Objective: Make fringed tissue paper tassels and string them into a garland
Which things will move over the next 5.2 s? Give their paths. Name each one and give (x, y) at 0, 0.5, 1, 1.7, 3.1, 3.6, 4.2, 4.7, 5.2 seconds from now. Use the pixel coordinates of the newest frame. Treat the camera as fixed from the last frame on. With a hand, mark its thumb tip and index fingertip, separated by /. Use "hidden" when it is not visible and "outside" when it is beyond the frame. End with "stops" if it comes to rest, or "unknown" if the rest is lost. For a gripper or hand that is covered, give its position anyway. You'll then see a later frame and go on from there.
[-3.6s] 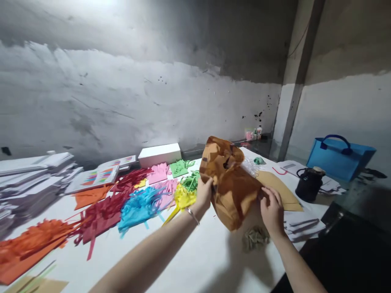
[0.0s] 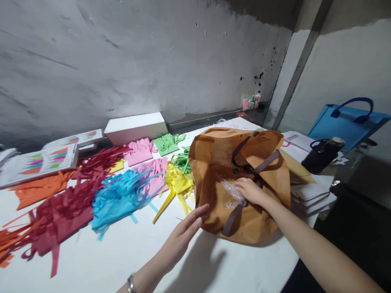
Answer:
stack of yellow fringed tissue paper: (178, 183) (178, 183) (178, 183) (166, 197) (173, 200) (175, 197) (177, 200) (175, 203) (173, 197)
right hand: (233, 186)/(232, 184) (262, 207)/(254, 203) (184, 251)/(180, 256) (170, 206)/(172, 208) (167, 221)/(170, 222) (166, 217)/(173, 217) (171, 215)/(175, 219) (176, 219)/(178, 226) (171, 232)/(154, 223)

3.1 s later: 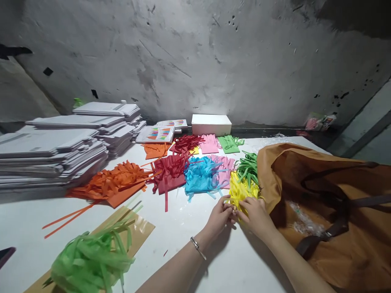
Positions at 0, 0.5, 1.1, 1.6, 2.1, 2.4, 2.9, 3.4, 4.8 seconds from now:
stack of yellow fringed tissue paper: (243, 193) (243, 191) (244, 195) (245, 196) (243, 190) (241, 189) (236, 156) (238, 175) (238, 175)
yellow fringed tissue sheet: hidden hidden hidden hidden hidden hidden (249, 208) (265, 262) outside
left hand: (236, 208)/(232, 198) (239, 207)/(231, 197) (240, 209)/(232, 197) (247, 218)/(250, 219) (243, 205)/(247, 211) (244, 206)/(246, 208) (231, 145)/(232, 146) (248, 196)/(245, 183) outside
right hand: (239, 209)/(239, 210) (237, 205)/(242, 208) (246, 205)/(249, 210) (258, 211)/(257, 218) (252, 220)/(242, 206) (252, 207)/(250, 208) (265, 237)/(260, 232) outside outside

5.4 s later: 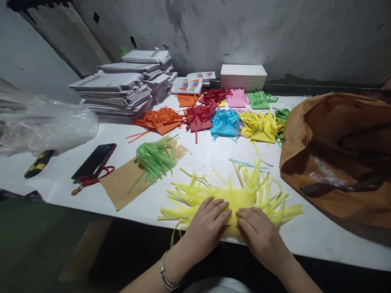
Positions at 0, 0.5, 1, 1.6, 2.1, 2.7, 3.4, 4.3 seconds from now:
yellow fringed tissue sheet: (232, 205) (231, 199) (220, 199) (229, 204) (224, 200) (228, 202) (225, 202) (231, 200)
left hand: (226, 223)/(231, 215) (220, 193)/(217, 199) (193, 197)/(206, 195) (222, 212)/(223, 214) (213, 198)/(213, 199) (218, 205)/(220, 211) (222, 205)/(224, 209) (225, 203)/(222, 210)
right hand: (245, 223)/(237, 221) (243, 191)/(244, 199) (236, 207)/(229, 205) (243, 211)/(237, 212) (238, 199)/(234, 201) (242, 204)/(239, 210) (230, 205)/(229, 212) (237, 206)/(234, 212)

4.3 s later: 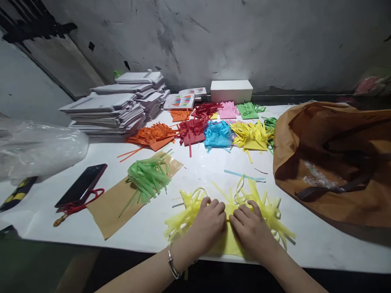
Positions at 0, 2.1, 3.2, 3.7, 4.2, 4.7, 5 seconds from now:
yellow fringed tissue sheet: (229, 213) (328, 261) (297, 259) (262, 268) (256, 268) (255, 271) (255, 276)
left hand: (223, 217)/(221, 225) (346, 234)/(344, 244) (317, 269)/(306, 262) (254, 273)/(267, 278) (246, 279)/(259, 279) (249, 278)/(258, 278) (252, 283)/(261, 288)

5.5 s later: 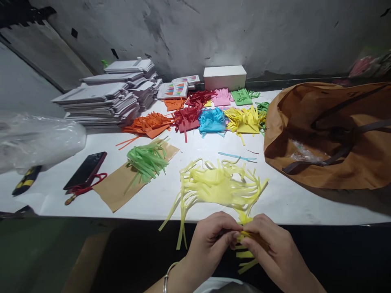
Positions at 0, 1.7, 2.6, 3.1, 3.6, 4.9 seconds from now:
yellow fringed tissue sheet: (243, 234) (193, 221) (133, 179) stops
yellow fringed tissue sheet: (218, 186) (218, 186) (212, 192) (220, 198) stops
left hand: (237, 233)/(244, 234) (138, 196)/(146, 197) (188, 179)/(190, 174) (213, 208)/(220, 204) (204, 197)/(206, 202) (202, 203)/(212, 204)
right hand: (247, 238)/(243, 243) (217, 218)/(211, 204) (224, 210)/(218, 206) (230, 211)/(222, 207) (229, 193)/(226, 194) (258, 190)/(251, 180)

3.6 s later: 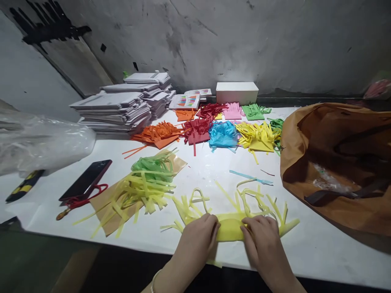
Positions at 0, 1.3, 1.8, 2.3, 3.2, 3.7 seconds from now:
yellow fringed tissue sheet: (230, 227) (231, 231) (229, 235) (230, 233) (231, 241) (231, 237)
left hand: (214, 225)/(216, 231) (213, 236)/(225, 239) (220, 243)/(228, 243) (212, 225)/(210, 236) (217, 236)/(218, 243) (220, 234)/(224, 238)
right hand: (246, 226)/(241, 225) (280, 223)/(271, 209) (244, 246)/(232, 240) (248, 223)/(248, 230) (251, 250)/(245, 247) (245, 244)/(238, 239)

